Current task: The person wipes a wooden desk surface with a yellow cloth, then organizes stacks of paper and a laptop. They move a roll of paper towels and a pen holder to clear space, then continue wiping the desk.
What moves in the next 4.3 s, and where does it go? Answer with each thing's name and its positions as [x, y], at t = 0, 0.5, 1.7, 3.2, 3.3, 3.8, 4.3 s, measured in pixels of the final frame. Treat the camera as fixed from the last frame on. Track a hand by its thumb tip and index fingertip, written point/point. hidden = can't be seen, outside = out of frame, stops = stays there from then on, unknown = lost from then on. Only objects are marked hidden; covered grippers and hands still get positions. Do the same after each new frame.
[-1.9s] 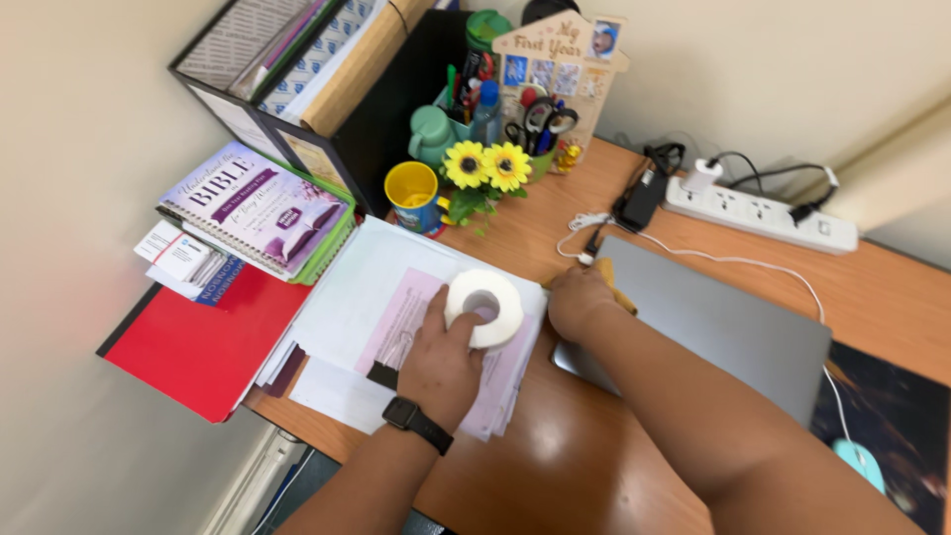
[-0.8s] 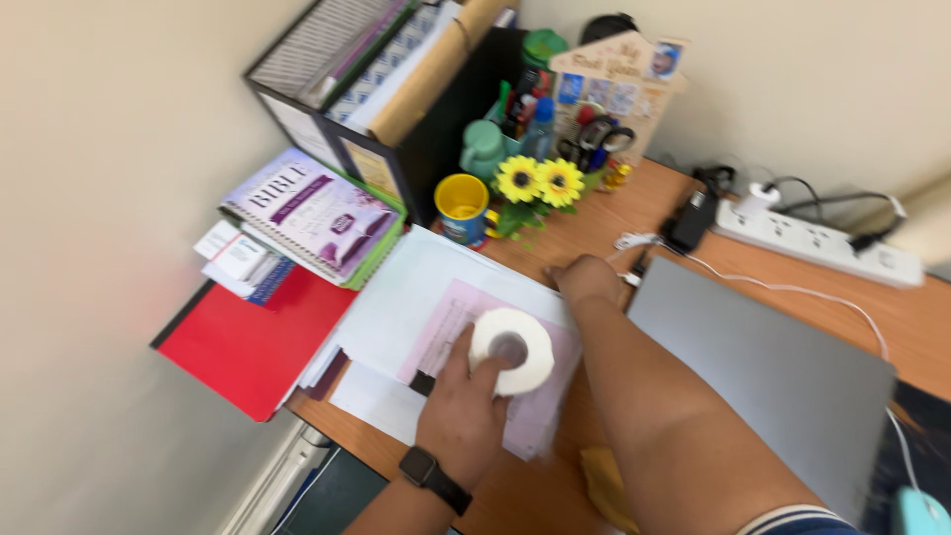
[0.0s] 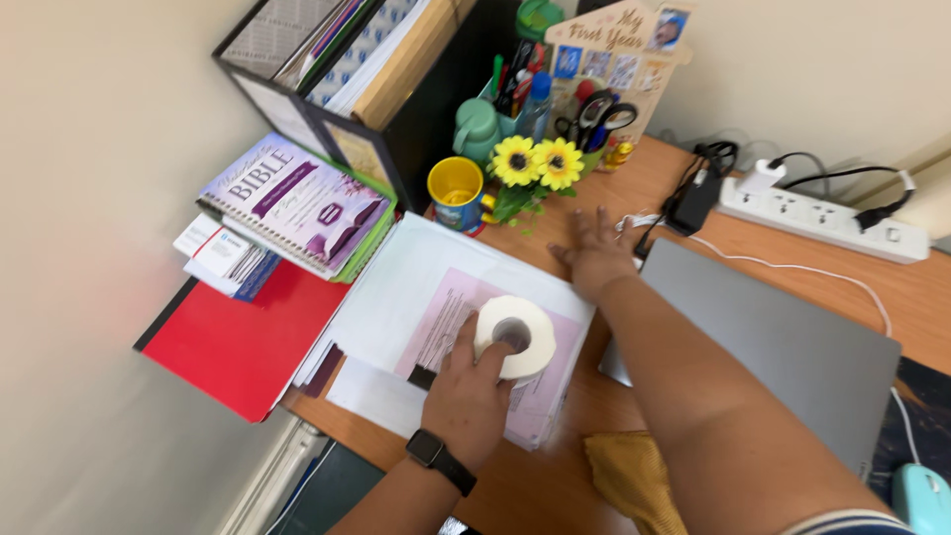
yellow cloth: [632, 479] [632, 479] [683, 480] outside outside outside [621, 481]
white paper roll: [513, 337] [528, 352] outside outside outside [553, 447] [625, 224]
left hand: [505, 385]/[506, 347] [509, 386]/[514, 346] [558, 513]/[548, 471] outside/[441, 498] outside/[430, 498] [532, 419]/[539, 379] [592, 241]/[598, 219]
right hand: [577, 266]/[553, 248] [608, 358]/[595, 329] [694, 501]/[672, 447] outside outside/[551, 520] [610, 526]/[582, 482] [618, 497]/[606, 466]

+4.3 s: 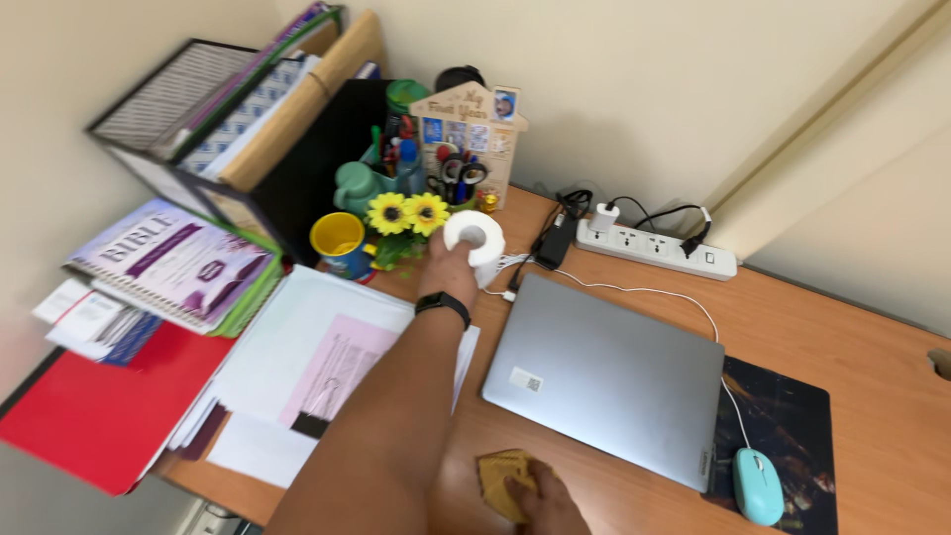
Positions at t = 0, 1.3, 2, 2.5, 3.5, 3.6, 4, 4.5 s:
yellow cloth: [505, 481] hidden [313, 517] stops
white paper roll: [474, 242] [393, 231] stops
clipped paper stack with pink page: [334, 354] [359, 357] [344, 346] [351, 348] [200, 133] [186, 102] [175, 86] [145, 90]
left hand: [467, 263]/[471, 244] [326, 407]/[331, 414] [315, 380]/[322, 391] [288, 383]/[304, 398] [87, 152]/[111, 154] [86, 119]/[110, 123] [135, 128]/[126, 113] [141, 132]/[157, 130]
right hand: [523, 506]/[511, 478] [435, 382]/[436, 389] [430, 358]/[427, 370] [430, 371]/[447, 341] [370, 185]/[380, 173] [344, 155]/[350, 146] [316, 127]/[322, 126] [322, 85]/[317, 106]

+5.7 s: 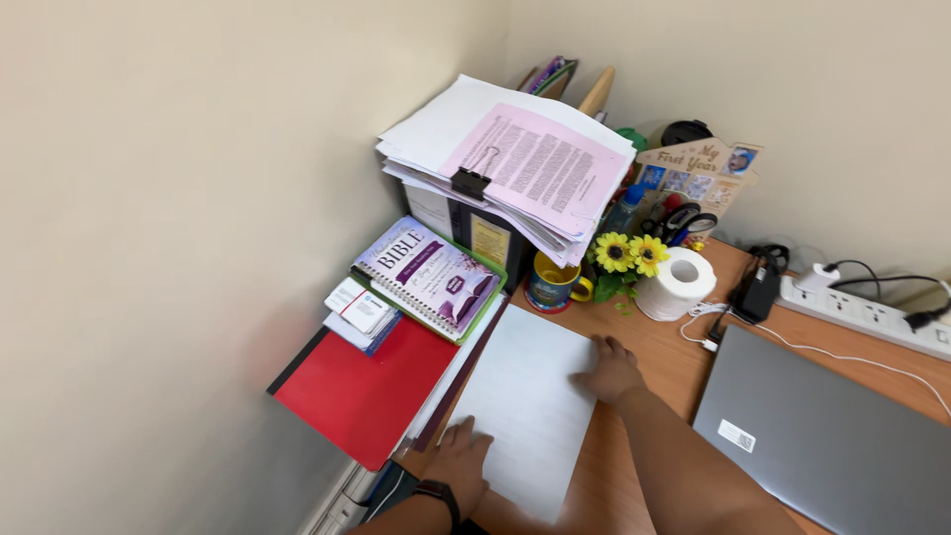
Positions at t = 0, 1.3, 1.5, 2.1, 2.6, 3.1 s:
white sheet of paper: [523, 409] [590, 170] [535, 150] [511, 144] [502, 151] [502, 151]
left hand: [487, 486]/[489, 440] [452, 210]/[410, 174] [449, 235]/[413, 201] [419, 292]/[392, 254] [475, 356]/[458, 308] [605, 496]/[618, 451]
right hand: [573, 378]/[597, 333] [678, 256]/[675, 232] [610, 215]/[614, 192] [582, 194]/[582, 190] [684, 404]/[697, 387] outside

